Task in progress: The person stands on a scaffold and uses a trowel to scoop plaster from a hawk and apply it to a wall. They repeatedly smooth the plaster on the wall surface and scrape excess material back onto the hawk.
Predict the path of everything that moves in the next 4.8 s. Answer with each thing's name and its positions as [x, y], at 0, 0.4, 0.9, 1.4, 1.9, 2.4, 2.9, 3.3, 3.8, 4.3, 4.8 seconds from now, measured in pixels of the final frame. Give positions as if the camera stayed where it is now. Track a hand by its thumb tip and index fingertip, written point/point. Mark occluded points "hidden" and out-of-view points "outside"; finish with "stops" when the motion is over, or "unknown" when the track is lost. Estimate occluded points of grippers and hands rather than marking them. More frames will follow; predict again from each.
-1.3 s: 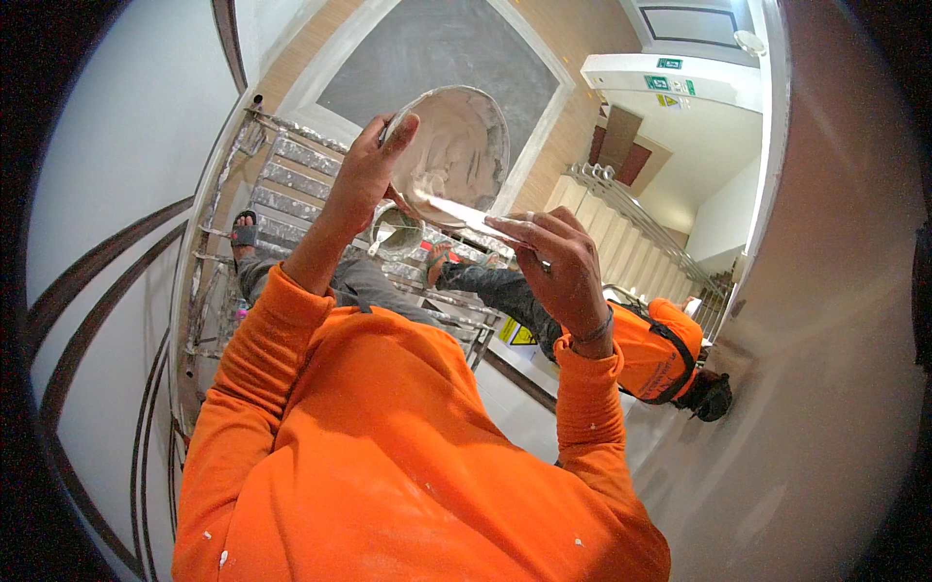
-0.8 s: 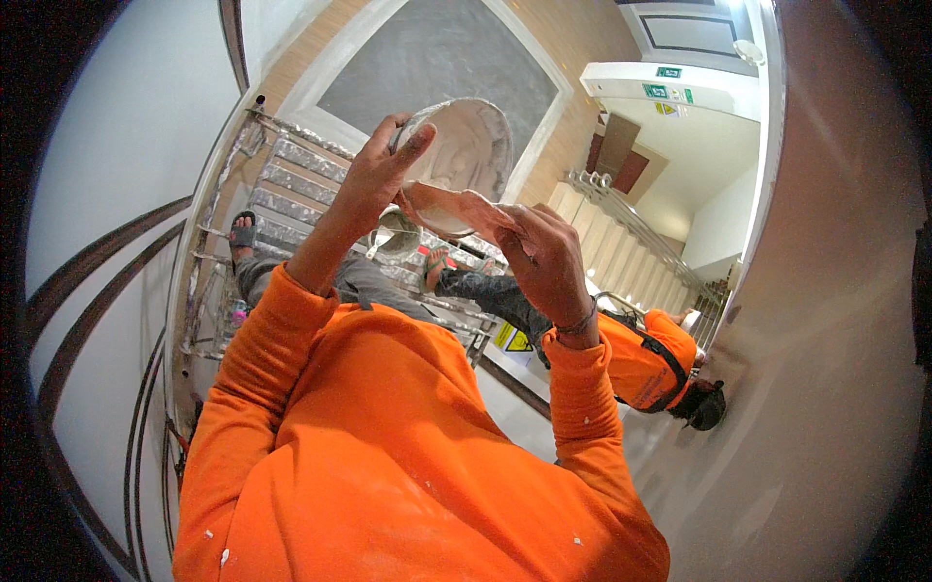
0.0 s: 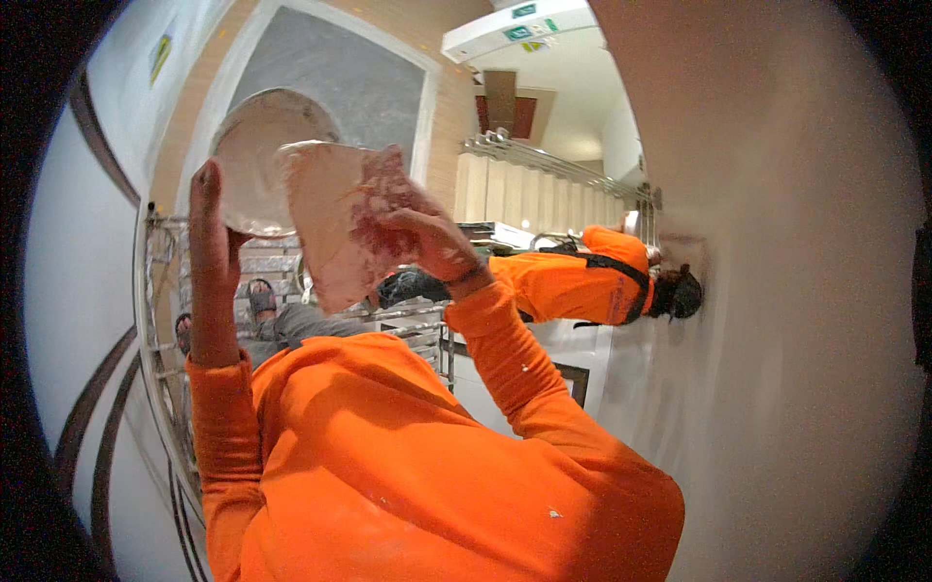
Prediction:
round plaster bowl: [265, 160] [261, 154] [234, 92] outside outside outside outside outside outside outside outside
flat reddish plastering trowel: [354, 221] [371, 194] [393, 29] hidden hidden hidden hidden hidden hidden outside outside
left hand: [215, 164]/[228, 156] [212, 168]/[227, 154] [147, 126]/[180, 104] unknown
right hand: [392, 211]/[369, 186] [425, 206]/[394, 174] [393, 108]/[437, 50] unknown

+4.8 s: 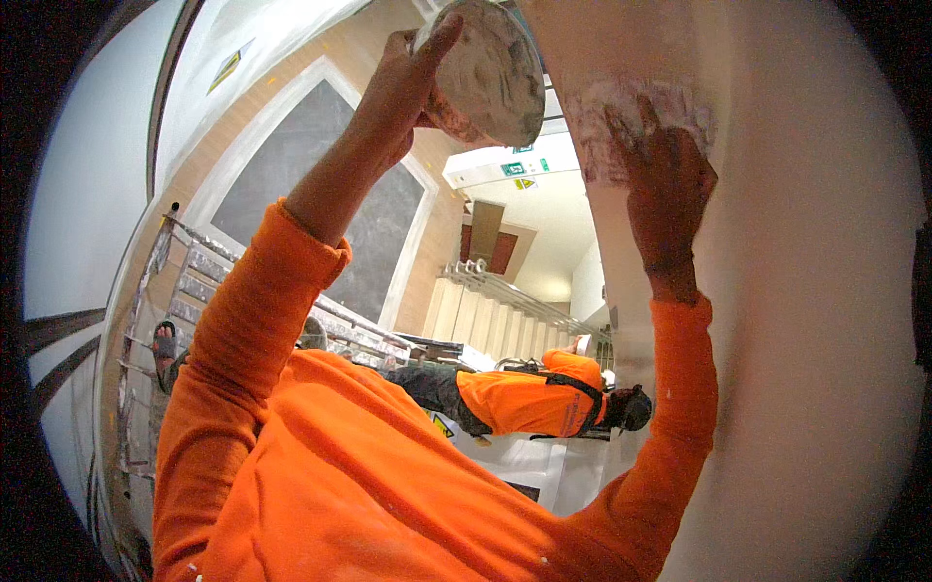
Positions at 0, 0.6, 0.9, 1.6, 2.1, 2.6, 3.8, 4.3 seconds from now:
round plaster bowl: [484, 73] [484, 94] [486, 106] [501, 127] [498, 142] [522, 163] [505, 175] [511, 177]
flat reddish plastering trowel: [644, 131] [623, 125] [650, 85] [627, 64] [651, 165] [663, 164] [669, 195] [632, 187]
left hand: [465, 31]/[438, 36] [461, 55]/[444, 57] [466, 68]/[446, 68] [483, 83]/[467, 93] [485, 103]/[468, 110] [511, 123]/[495, 132] [490, 140]/[479, 149] [497, 139]/[482, 147]
right hand: [649, 157]/[618, 111] [617, 148]/[599, 106] [637, 110]/[610, 65] [638, 77]/[619, 34] [640, 185]/[631, 154] [658, 187]/[651, 151] [653, 208]/[653, 176] [625, 204]/[629, 171]

